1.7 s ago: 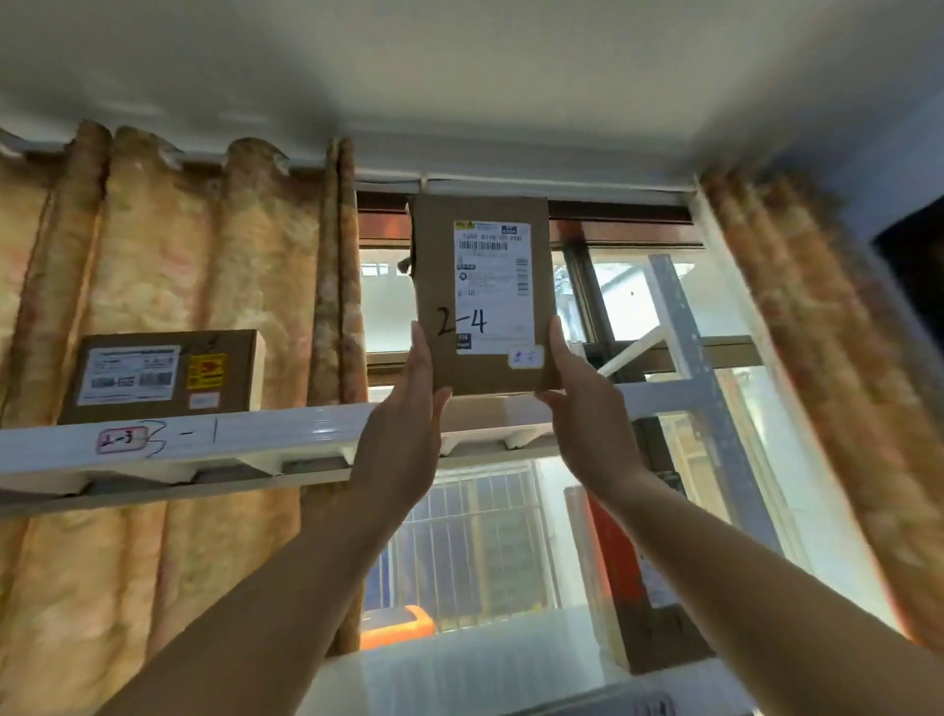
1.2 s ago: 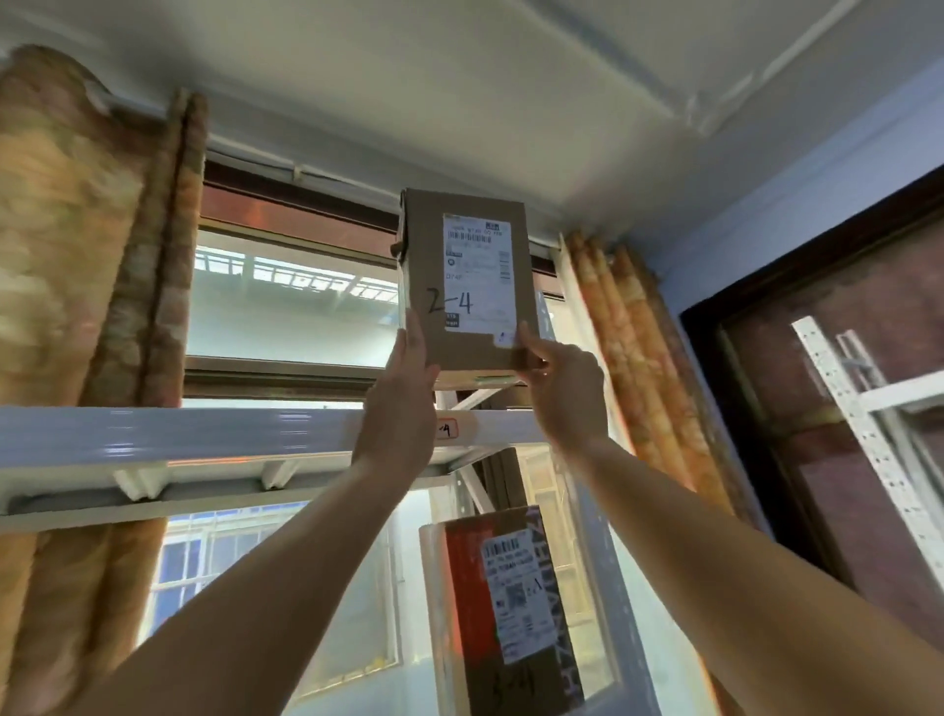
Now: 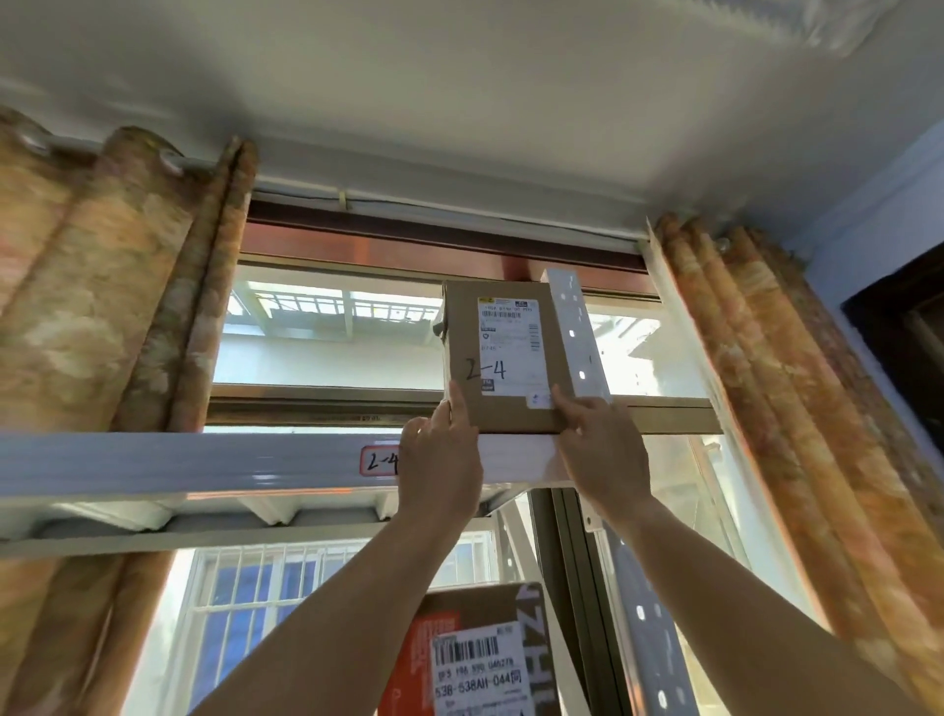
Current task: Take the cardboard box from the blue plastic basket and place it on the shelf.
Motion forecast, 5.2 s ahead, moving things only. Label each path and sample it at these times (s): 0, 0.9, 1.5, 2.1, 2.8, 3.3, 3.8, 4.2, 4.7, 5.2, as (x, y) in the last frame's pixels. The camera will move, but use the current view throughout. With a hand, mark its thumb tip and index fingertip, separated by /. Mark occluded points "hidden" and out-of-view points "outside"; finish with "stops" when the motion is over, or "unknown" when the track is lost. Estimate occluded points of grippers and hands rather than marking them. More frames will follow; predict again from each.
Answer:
left hand: (466, 426)/(452, 367) (250, 396)/(249, 345) unknown
right hand: (571, 418)/(554, 382) (315, 423)/(310, 360) unknown

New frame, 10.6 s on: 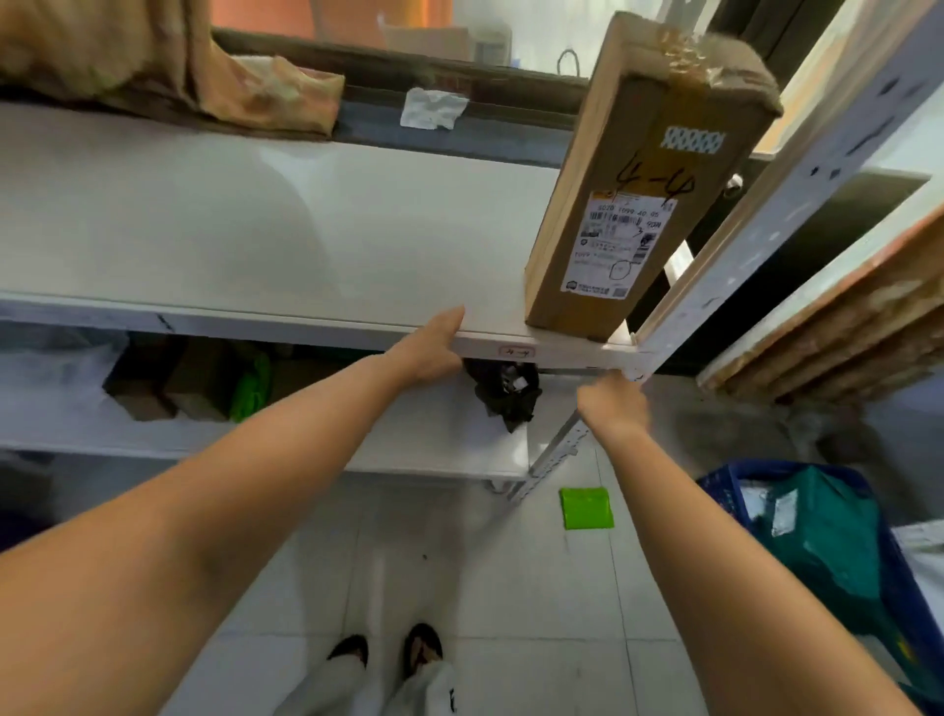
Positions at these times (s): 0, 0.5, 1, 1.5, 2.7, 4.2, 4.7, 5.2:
left hand: (453, 358)/(459, 305) outside unknown
right hand: (591, 394)/(592, 401) outside unknown

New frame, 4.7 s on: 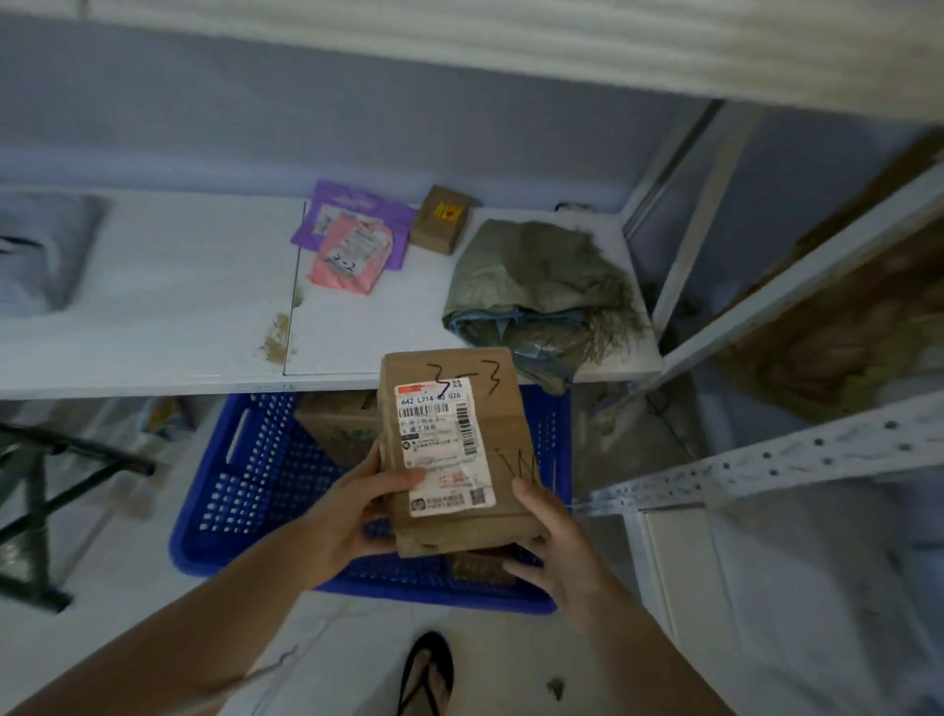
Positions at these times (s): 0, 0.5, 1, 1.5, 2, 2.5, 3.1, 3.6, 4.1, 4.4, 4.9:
small cardboard box marked 3-3: (457, 449) (323, 422) hidden hidden hidden hidden hidden hidden hidden hidden hidden
left hand: (430, 487)/(424, 444) outside/(172, 365) unknown
right hand: (511, 486)/(515, 475) (440, 638)/(428, 561) unknown

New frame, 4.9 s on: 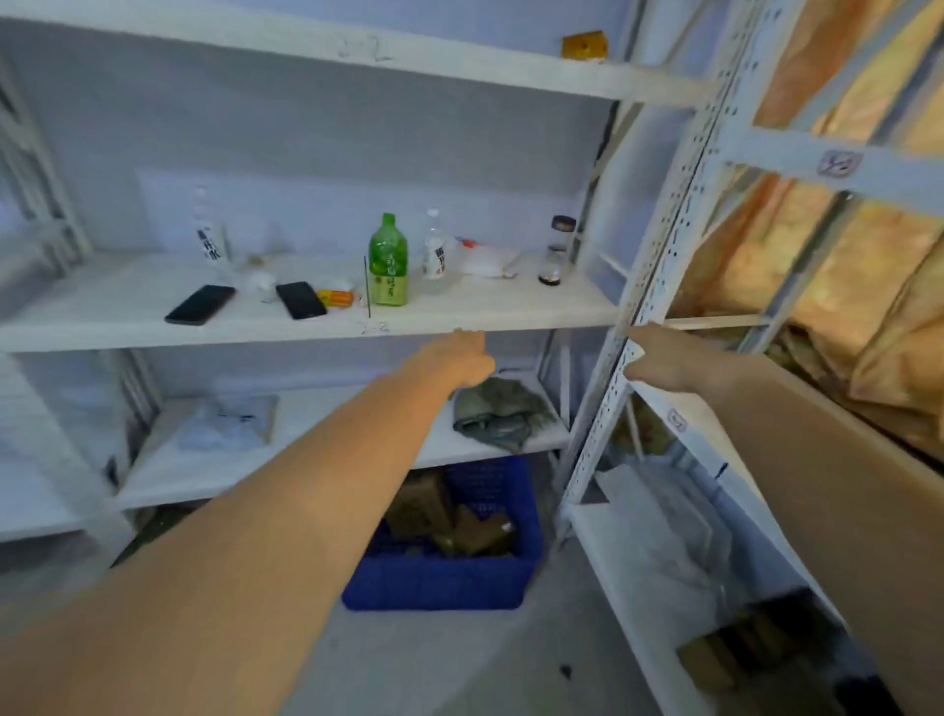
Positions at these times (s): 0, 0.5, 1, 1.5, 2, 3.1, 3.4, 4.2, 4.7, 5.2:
cardboard box with green logo marked 3-2: (419, 505) (419, 505) (419, 505) (412, 495) (413, 503) (449, 528) (452, 522) (459, 467) (466, 395) (498, 208)
left hand: (483, 358)/(476, 327) (437, 442)/(435, 433) (429, 496)/(421, 488) (388, 504)/(371, 501) (387, 498)/(379, 504) (424, 532)/(425, 544) (424, 519)/(424, 533) (403, 458)/(413, 466) (423, 412)/(434, 418) (479, 244)/(510, 256)
right hand: (625, 363)/(625, 319) (536, 439)/(538, 438) (471, 494)/(469, 482) (428, 488)/(436, 494) (428, 484)/(439, 492) (460, 476)/(464, 485) (475, 481)/(476, 491) (487, 442)/(490, 457) (479, 349)/(487, 350) (533, 92)/(553, 72)

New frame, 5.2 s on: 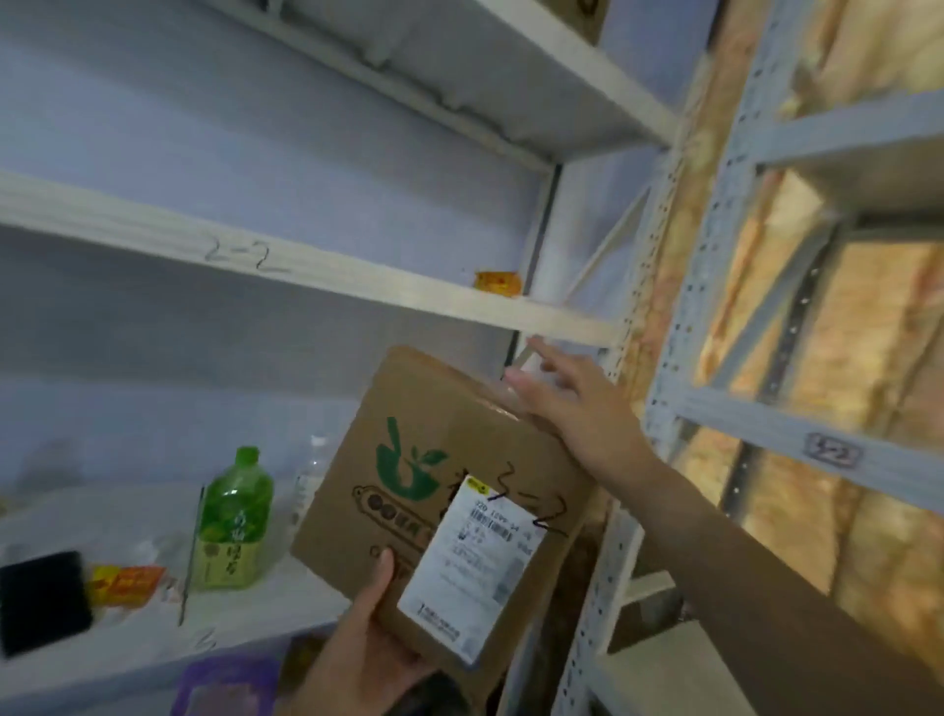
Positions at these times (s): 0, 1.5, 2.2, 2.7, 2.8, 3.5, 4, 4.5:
cardboard box with green logo marked 3-2: (445, 517) outside (926, 290) (886, 339) (877, 346) (878, 342) (878, 342) hidden
left hand: (401, 553)/(447, 558) outside (826, 360)/(813, 287) (784, 399)/(788, 337) (779, 399)/(778, 345) (740, 389)/(729, 362) (485, 412)/(466, 378) outside/(21, 708)
right hand: (515, 362)/(523, 329) outside outside outside outside outside (673, 463)/(654, 428) (366, 655)/(367, 591)

